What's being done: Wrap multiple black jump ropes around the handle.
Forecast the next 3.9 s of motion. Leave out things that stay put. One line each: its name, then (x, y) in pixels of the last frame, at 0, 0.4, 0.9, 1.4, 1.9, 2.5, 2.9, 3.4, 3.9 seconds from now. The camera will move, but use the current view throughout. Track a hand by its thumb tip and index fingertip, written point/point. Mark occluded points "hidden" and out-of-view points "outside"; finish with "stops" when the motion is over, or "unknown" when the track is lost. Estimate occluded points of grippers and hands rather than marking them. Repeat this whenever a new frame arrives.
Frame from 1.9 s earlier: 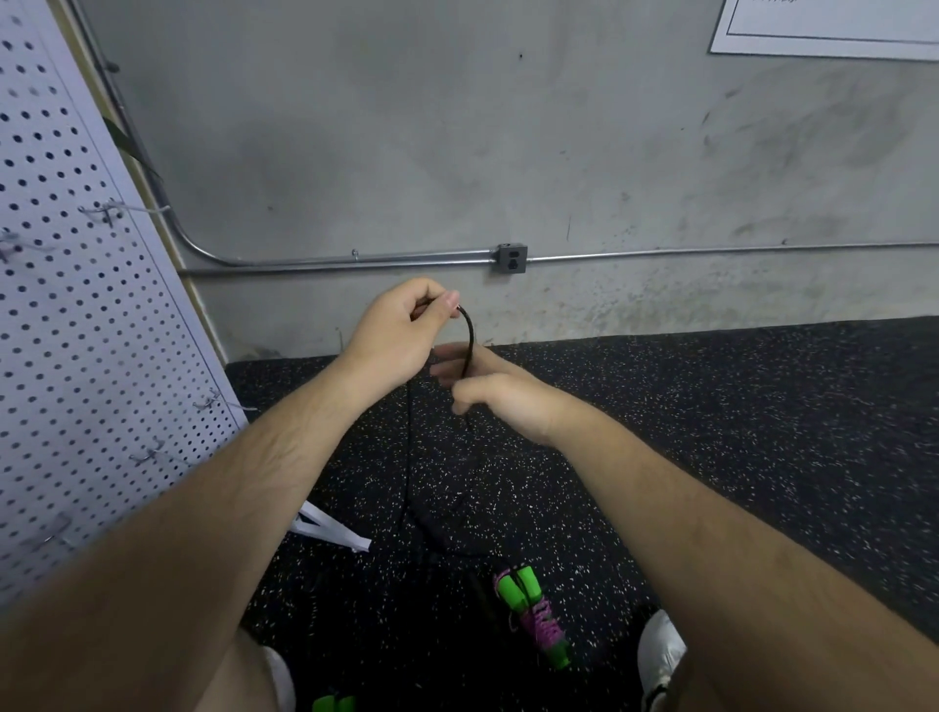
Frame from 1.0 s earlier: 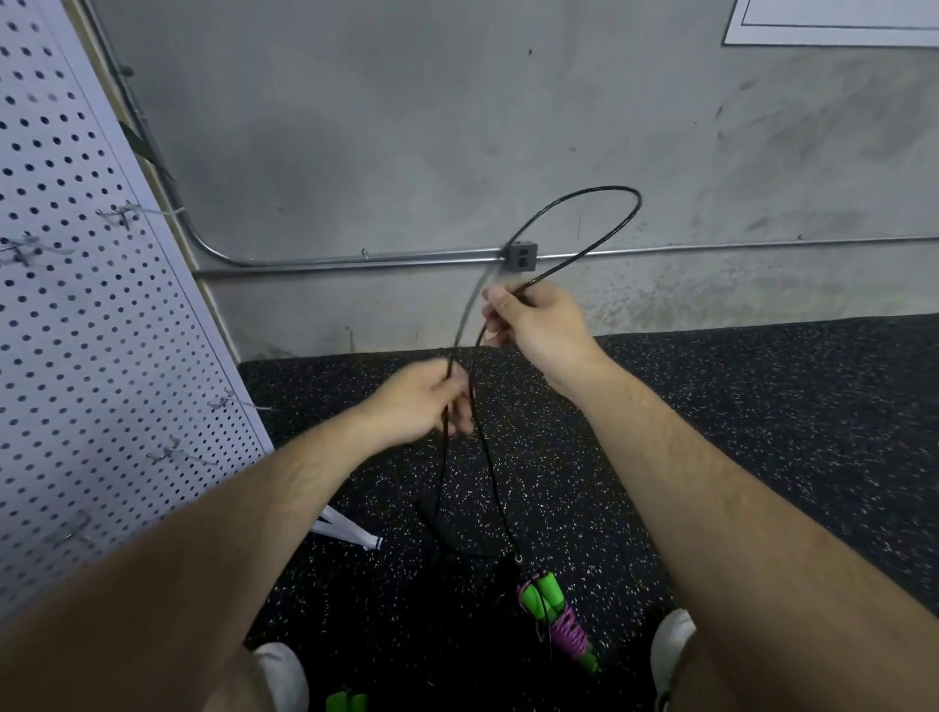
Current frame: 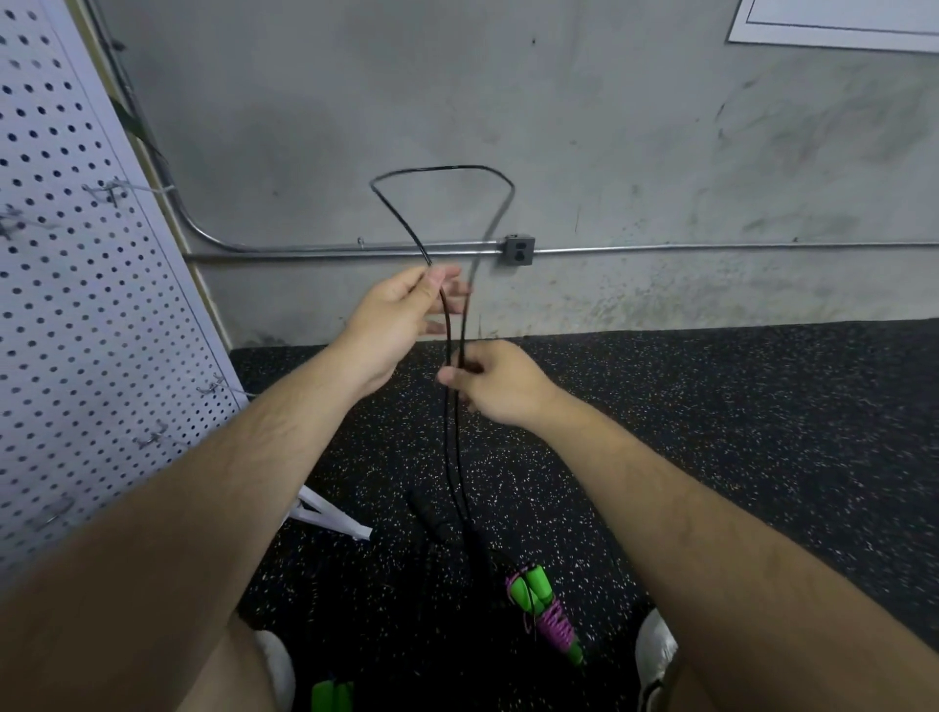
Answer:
black jump rope with foam handles: (455, 360) (465, 366) (460, 358) (459, 372) (449, 374) (445, 372) (443, 333) (447, 261) (444, 382)
left hand: (437, 274)/(460, 278) (463, 380)/(476, 393) (445, 268)/(467, 281) (459, 377)/(466, 396) (436, 285)/(464, 303) (455, 378)/(467, 395) (418, 354)/(438, 364) (397, 367)/(409, 361) (445, 338)/(446, 401)
right hand: (441, 371)/(444, 381) (477, 286)/(474, 301) (450, 376)/(444, 381) (475, 284)/(463, 306) (448, 378)/(442, 373) (452, 332)/(452, 330) (475, 343)/(465, 335) (495, 301)/(484, 325) (532, 264)/(517, 281)

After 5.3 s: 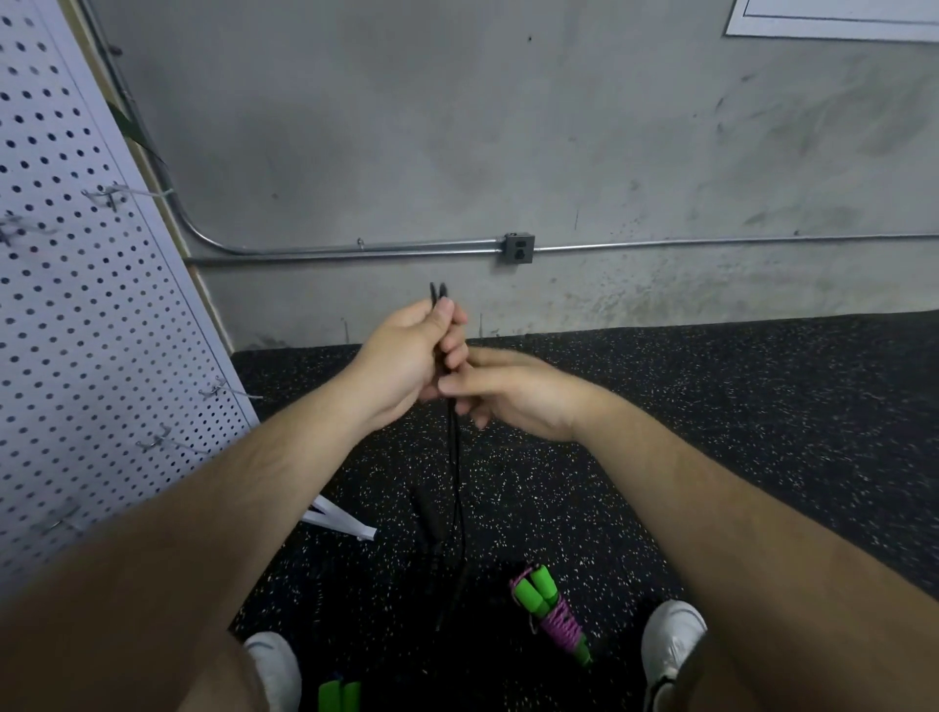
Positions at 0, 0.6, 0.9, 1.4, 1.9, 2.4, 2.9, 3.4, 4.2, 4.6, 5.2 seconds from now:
black jump rope with foam handles: (449, 396) (448, 399) (458, 411) (456, 442) (444, 472) (448, 441) (432, 390) (447, 381) (455, 334) (438, 276) (375, 290)
left hand: (447, 302)/(463, 324) (445, 325)/(466, 333) (438, 275)/(462, 280) (457, 325)/(474, 340) (422, 270)/(445, 281) (461, 372)/(478, 377) (425, 316)/(448, 330) (421, 389)/(424, 336) (460, 351)/(448, 296) (440, 293)/(426, 261) (379, 310)/(381, 283)
right hand: (442, 396)/(429, 392) (461, 356)/(448, 352) (449, 377)/(452, 396) (473, 343)/(459, 347) (431, 387)/(433, 397) (446, 318)/(462, 343) (386, 441)/(468, 340) (468, 420)/(460, 342) (453, 355)/(487, 285) (353, 378)/(350, 353) (409, 341)/(414, 364)

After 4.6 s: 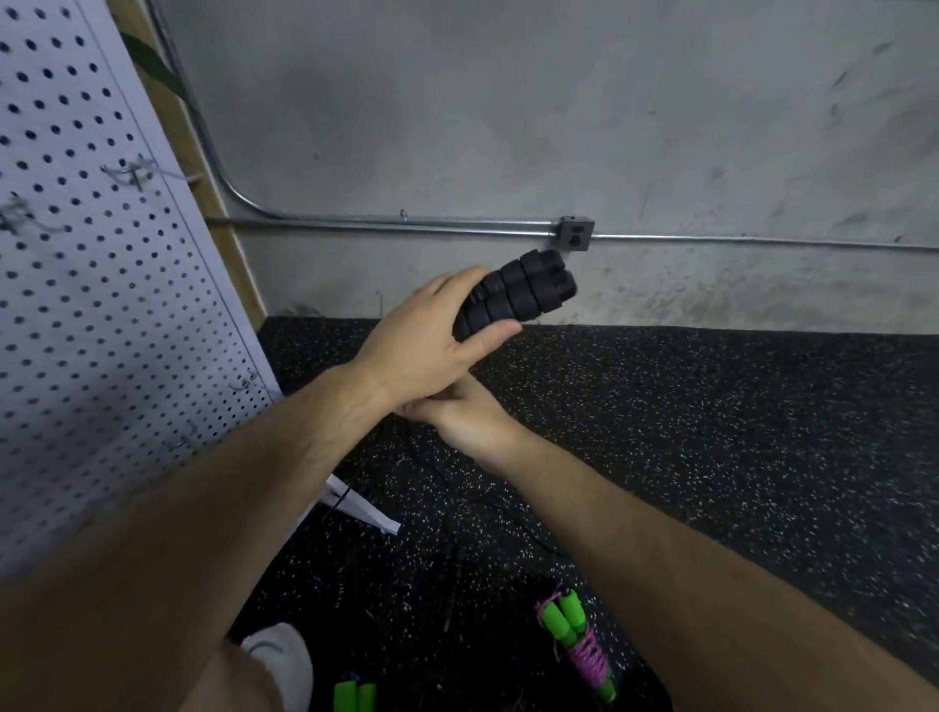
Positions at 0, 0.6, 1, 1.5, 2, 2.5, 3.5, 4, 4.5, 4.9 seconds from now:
black jump rope with foam handles: (506, 297) (431, 306) (484, 368) (507, 384) (528, 403) (509, 363) (578, 397) (537, 360) (573, 449) (579, 389)
left hand: (510, 322)/(494, 275) (435, 334)/(438, 296) (480, 398)/(484, 322) (511, 420)/(502, 328) (531, 435)/(516, 370) (512, 390)/(484, 332) (582, 444)/(555, 364) (532, 397)/(504, 328) (571, 486)/(562, 401) (562, 431)/(570, 346)
right hand: (397, 407)/(395, 374) (465, 369)/(467, 394) (531, 364)/(550, 395) (533, 389)/(555, 380) (592, 351)/(577, 350) (526, 402)/(515, 436) (593, 398)/(580, 404) (567, 419)/(561, 459) (622, 360)/(619, 360) (580, 415)/(571, 434)

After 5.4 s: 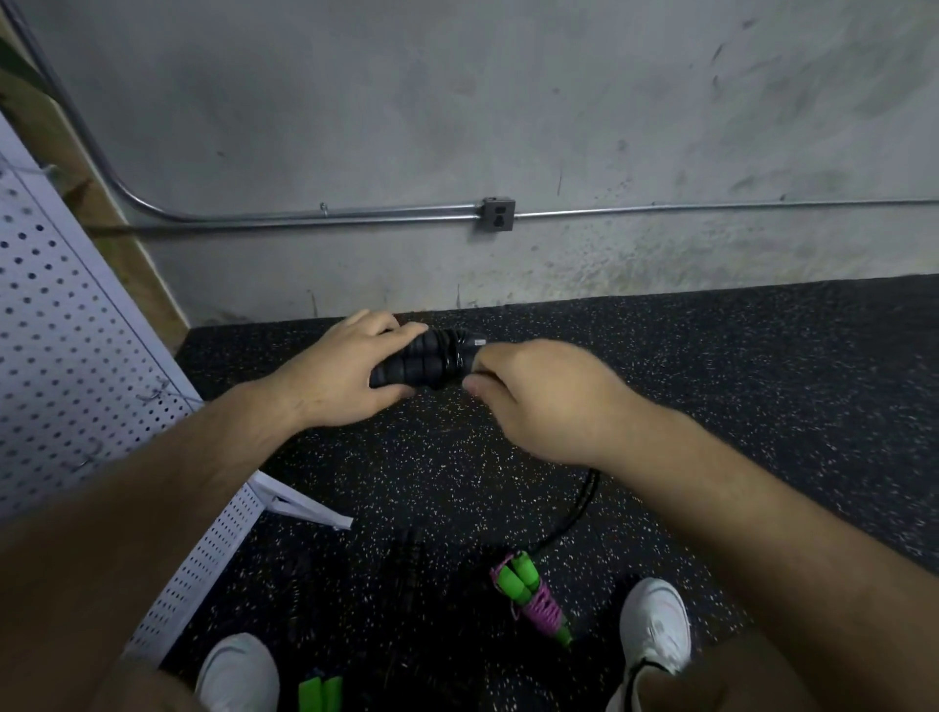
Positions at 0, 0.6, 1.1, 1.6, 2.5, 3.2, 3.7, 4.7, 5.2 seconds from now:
black jump rope with foam handles: (430, 358) (482, 414) (428, 345) (452, 415) (427, 357) (524, 437) (426, 319) (424, 330) (419, 422)
left hand: (413, 393)/(429, 326) (454, 438)/(475, 373) (406, 378)/(411, 314) (433, 436)/(450, 388) (405, 391)/(398, 322) (478, 466)/(490, 392) (379, 357)/(378, 305) (407, 360)/(384, 325) (456, 464)/(446, 399)
right hand: (466, 369)/(484, 383) (489, 340)/(494, 346) (417, 434)/(447, 462) (461, 358)/(468, 362) (411, 452)/(429, 486) (503, 321)/(505, 329) (392, 411)/(403, 446) (431, 398)/(467, 435) (435, 407)/(448, 419)

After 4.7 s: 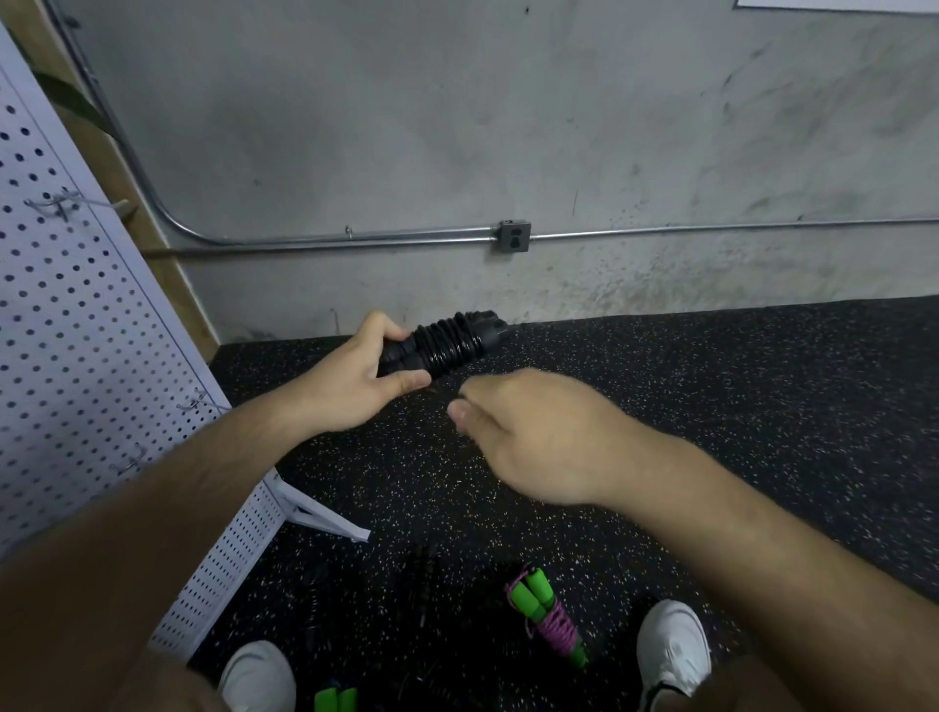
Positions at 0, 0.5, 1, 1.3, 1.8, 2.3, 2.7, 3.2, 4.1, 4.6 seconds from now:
black jump rope with foam handles: (443, 345) (438, 430) (495, 348) (448, 312) (435, 312) (450, 306) (421, 310) (427, 312) (402, 303) (429, 335)
left hand: (427, 373)/(406, 341) (472, 471)/(463, 409) (488, 396)/(456, 296) (445, 357)/(414, 302) (441, 361)/(424, 287) (426, 329)/(452, 294) (410, 365)/(418, 305) (417, 389)/(427, 302) (390, 366)/(407, 286) (427, 380)/(414, 280)
right hand: (450, 406)/(482, 441) (453, 414)/(465, 426) (480, 397)/(479, 420) (442, 397)/(439, 370) (440, 386)/(411, 346) (454, 357)/(451, 333) (487, 364)/(476, 346) (465, 383)/(457, 368) (447, 375)/(433, 353) (449, 372)/(445, 346)

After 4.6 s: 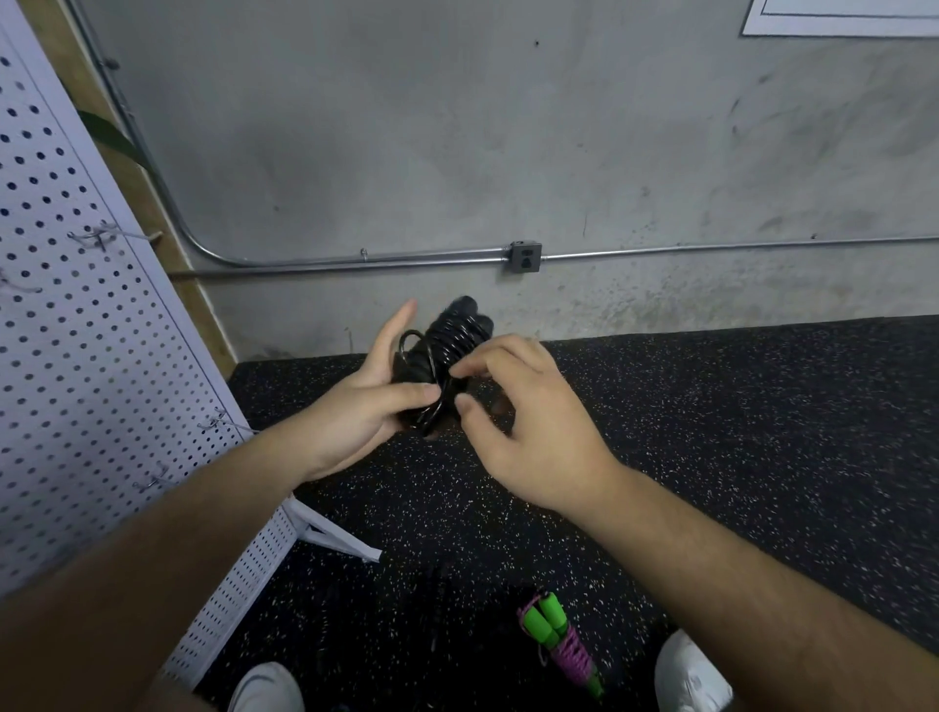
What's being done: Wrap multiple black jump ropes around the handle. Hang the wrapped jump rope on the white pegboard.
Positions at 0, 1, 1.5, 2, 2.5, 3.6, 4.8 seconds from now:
black jump rope with foam handles: (443, 360) (471, 470) (397, 479) (412, 567) outside (425, 688) (425, 688)
left hand: (441, 404)/(428, 306) (434, 444)/(444, 434) (369, 449)/(383, 444) (394, 566)/(396, 533) outside/(414, 684) (417, 694)/(378, 661) outside
right hand: (463, 396)/(458, 371) (462, 400)/(469, 392) (384, 517)/(381, 443) (407, 594)/(415, 536) (466, 684)/(489, 638) outside/(561, 708) outside

